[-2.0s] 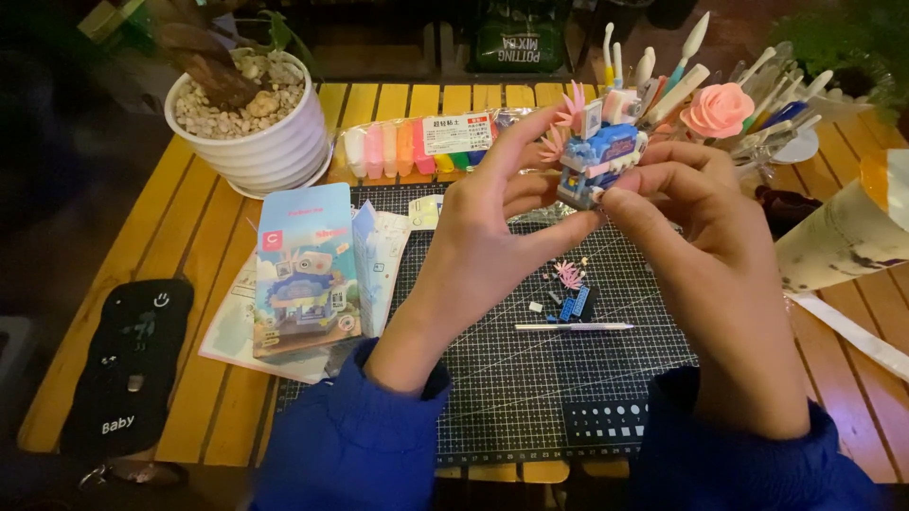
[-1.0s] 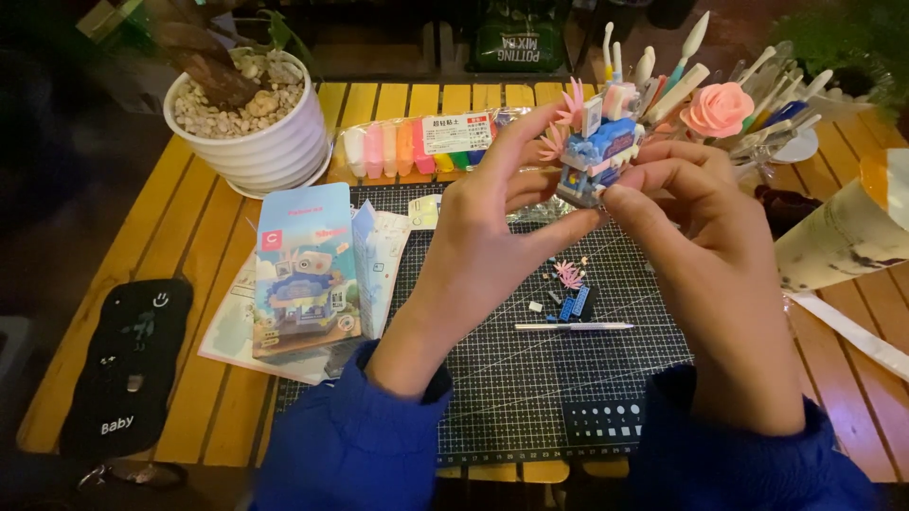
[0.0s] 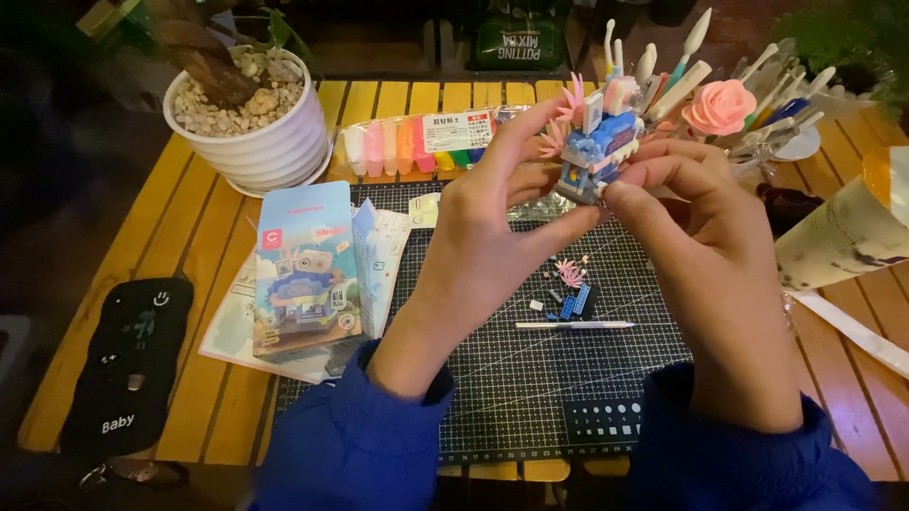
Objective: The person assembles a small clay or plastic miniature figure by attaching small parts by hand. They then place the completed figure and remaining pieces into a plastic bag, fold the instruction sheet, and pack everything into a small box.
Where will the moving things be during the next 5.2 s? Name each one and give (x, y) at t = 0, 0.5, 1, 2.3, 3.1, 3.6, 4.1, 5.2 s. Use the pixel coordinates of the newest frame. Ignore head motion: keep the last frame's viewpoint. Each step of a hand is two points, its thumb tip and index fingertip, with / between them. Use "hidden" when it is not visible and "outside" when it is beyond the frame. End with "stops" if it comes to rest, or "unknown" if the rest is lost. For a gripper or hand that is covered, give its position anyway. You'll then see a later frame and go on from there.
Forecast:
right hand: (617, 190)/(615, 197) (617, 188)/(615, 195) (615, 186)/(614, 196) (615, 189)/(614, 198) (616, 190)/(619, 194) (614, 190)/(617, 194) (613, 188)/(617, 199) (629, 185)/(635, 167)

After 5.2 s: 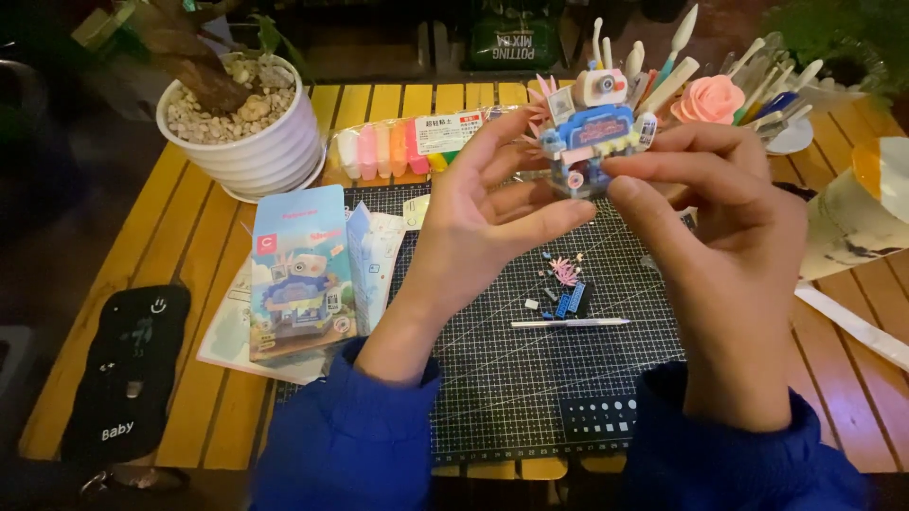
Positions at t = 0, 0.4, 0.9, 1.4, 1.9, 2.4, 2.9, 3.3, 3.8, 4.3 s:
blue and pink miniature brick shop: (595, 135) (595, 140) (593, 157) (553, 157) (543, 176) (543, 176) (539, 180) (519, 202) (516, 218) (511, 218)
left hand: (585, 212)/(549, 107) (584, 221)/(544, 112) (587, 225)/(557, 125) (549, 214)/(513, 122) (538, 234)/(505, 138) (525, 216)/(497, 138) (524, 223)/(499, 145) (508, 247)/(487, 177) (501, 252)/(489, 193) (492, 255)/(473, 186)
right hand: (612, 181)/(618, 163) (587, 192)/(653, 126) (578, 203)/(632, 111) (607, 200)/(589, 173) (552, 227)/(558, 211) (548, 226)/(557, 212) (547, 227)/(557, 210) (528, 244)/(539, 228) (522, 255)/(540, 244) (564, 242)/(573, 209)

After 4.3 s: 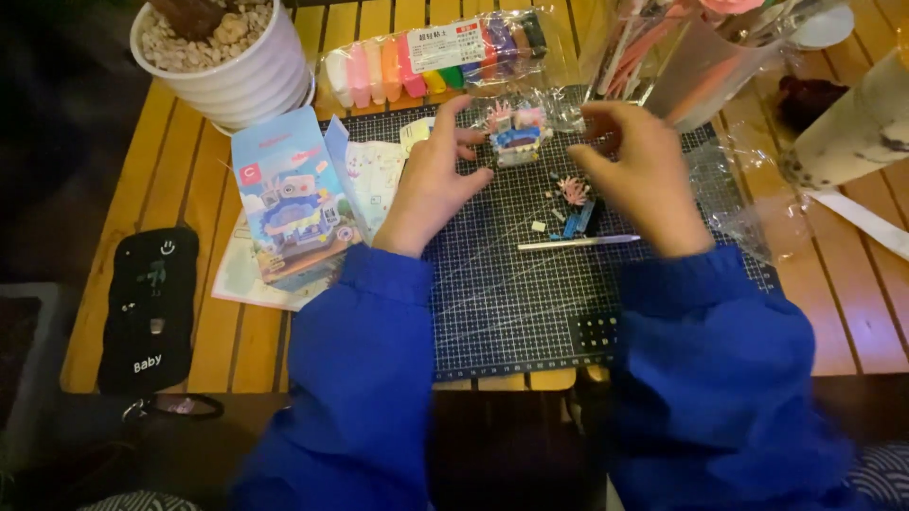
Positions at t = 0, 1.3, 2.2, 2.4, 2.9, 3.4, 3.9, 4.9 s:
light blue cardboard kit box: (295, 202) (274, 211) (266, 210) (276, 211) (272, 202) (268, 205) (279, 199) (269, 216)
thin white pen tool: (578, 241) (564, 253) (555, 250) (555, 250) (560, 251) (556, 249) (561, 245) (559, 234)
left hand: (491, 174)/(469, 100) (357, 242)/(190, 213) (389, 297)/(163, 259) (398, 296)/(170, 263) (394, 279)/(187, 247) (394, 284)/(174, 254) (402, 278)/(198, 236) (392, 293)/(132, 289)
right hand: (567, 154)/(576, 118) (606, 265)/(609, 261) (601, 263)/(603, 256) (601, 264)/(603, 257) (603, 263)/(603, 256) (601, 265)/(601, 258) (603, 259)/(606, 253) (602, 252)/(608, 248)

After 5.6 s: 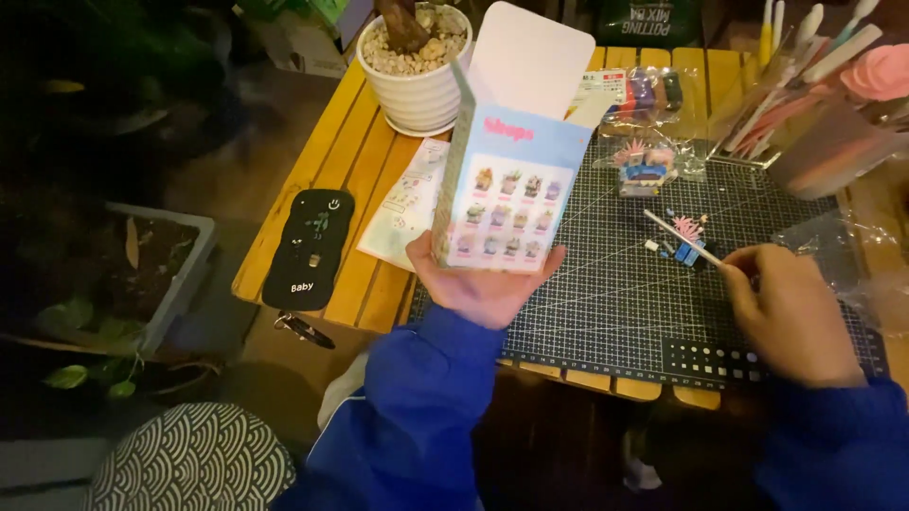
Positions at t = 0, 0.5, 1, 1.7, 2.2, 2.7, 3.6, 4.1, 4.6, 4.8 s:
light blue cardboard kit box: (511, 177) (511, 188) (545, 192) (564, 156) (569, 159) (558, 176) (523, 184) (535, 190) (563, 183) (564, 178)
thin white pen tool: (689, 241) (699, 233) outside outside hidden hidden hidden hidden hidden hidden
left hand: (423, 234)/(492, 171) (494, 269)/(477, 191) (542, 279)/(508, 182) (572, 254)/(505, 157) (568, 255)/(498, 167) (548, 263)/(465, 187) (524, 254)/(438, 196) (536, 257)/(452, 187) (539, 265)/(469, 185) (545, 264)/(474, 179)
right hand: (725, 271)/(730, 269) (733, 269)/(743, 265) outside outside outside outside outside outside/(807, 504) outside outside

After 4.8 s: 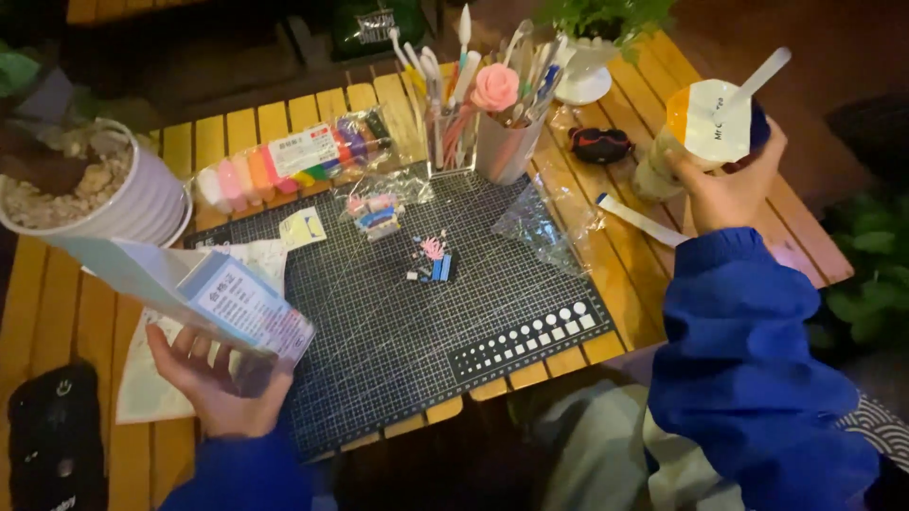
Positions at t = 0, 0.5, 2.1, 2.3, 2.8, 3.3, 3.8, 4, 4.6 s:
light blue cardboard kit box: (227, 305) (250, 313) (243, 304) stops
bubble tea cup with straw: (696, 139) (671, 157) stops
small clear plastic bag: (547, 224) (547, 224) (547, 224) (547, 224) (547, 224) (547, 224) (564, 212) (620, 172) (491, 407)
left hand: (291, 356)/(157, 327) (308, 367)/(176, 327) unknown
right hand: (673, 152)/(752, 110) (674, 369)/(694, 352) (480, 276)/(452, 288) (458, 231)/(447, 240) (462, 230)/(456, 249) (431, 296)/(460, 221) (565, 245)/(567, 236) (616, 225)/(606, 208) (455, 357)/(435, 337)

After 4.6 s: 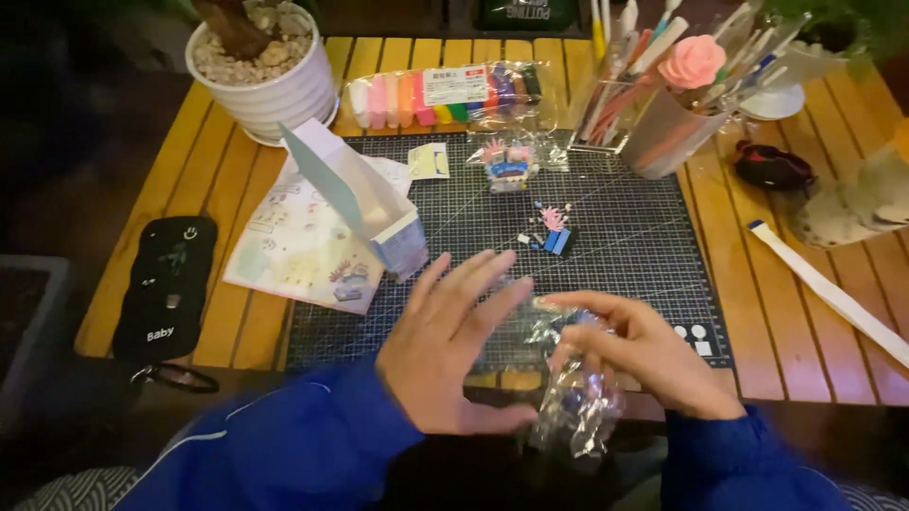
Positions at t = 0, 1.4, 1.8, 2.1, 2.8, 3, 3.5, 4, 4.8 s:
small clear plastic bag: (575, 386) (530, 274) (508, 268) (522, 265) (494, 278) (494, 259) (487, 244) (490, 237) (517, 244)
bunch of small blue and pink spare bricks: (551, 230) (551, 230) (551, 230) (551, 230) (551, 230) (551, 230) (542, 216) (532, 202) (605, 189)
left hand: (532, 403)/(518, 282) (542, 351)/(505, 263) (466, 277)/(486, 222) (515, 315)/(527, 195) (514, 319)/(497, 226) (516, 309)/(482, 199) (517, 301)/(465, 183) (515, 298)/(459, 181) (534, 297)/(498, 190)
right hand: (567, 316)/(544, 293) (533, 315)/(548, 324) (549, 280)/(566, 294) (561, 259)/(579, 256) (570, 224)/(576, 199) (521, 238)/(553, 182) (514, 209)/(535, 215) (508, 194)/(539, 214) (637, 113)/(605, 137)

